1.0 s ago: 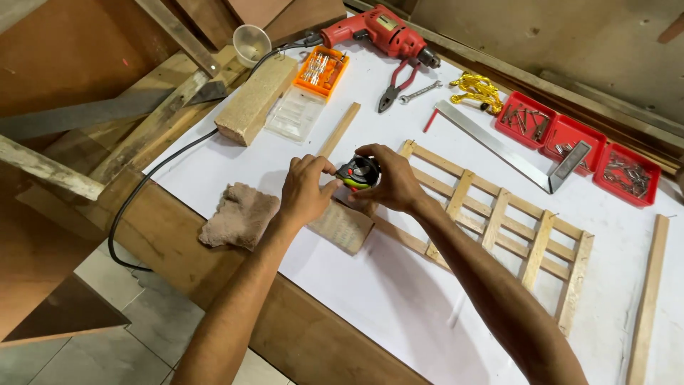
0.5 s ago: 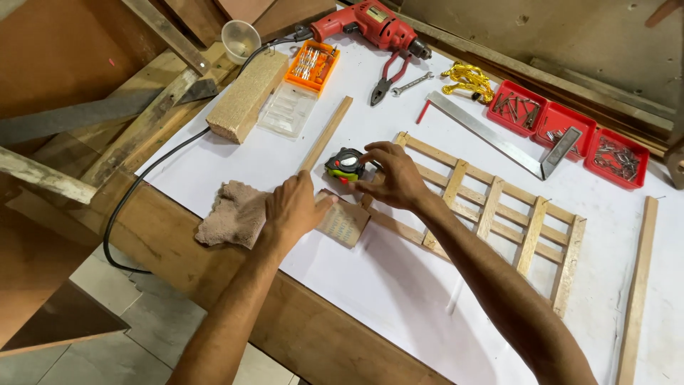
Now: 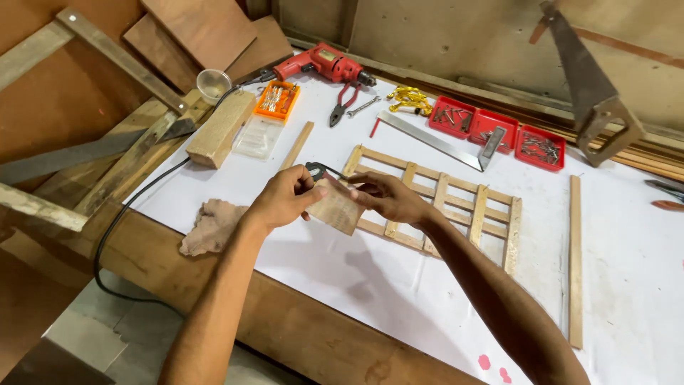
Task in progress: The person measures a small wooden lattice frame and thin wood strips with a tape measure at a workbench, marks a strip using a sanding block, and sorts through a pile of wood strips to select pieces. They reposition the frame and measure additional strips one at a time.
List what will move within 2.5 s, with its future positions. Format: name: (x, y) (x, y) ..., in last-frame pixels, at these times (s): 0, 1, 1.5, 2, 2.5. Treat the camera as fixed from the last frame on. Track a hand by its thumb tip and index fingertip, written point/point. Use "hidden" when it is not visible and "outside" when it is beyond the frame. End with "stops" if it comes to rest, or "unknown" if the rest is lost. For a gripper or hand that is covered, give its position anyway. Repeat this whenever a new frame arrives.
piece of sandpaper: (336, 205) (609, 276) (592, 290) (597, 246) (600, 222)
left hand: (325, 192)/(312, 194) (598, 279)/(592, 270) (556, 292)/(580, 281) (570, 243)/(591, 238) (573, 219)/(597, 213)
right hand: (353, 195)/(348, 184) (629, 289)/(618, 265) (599, 314)/(601, 285) (609, 263)/(606, 240) (613, 240)/(613, 217)

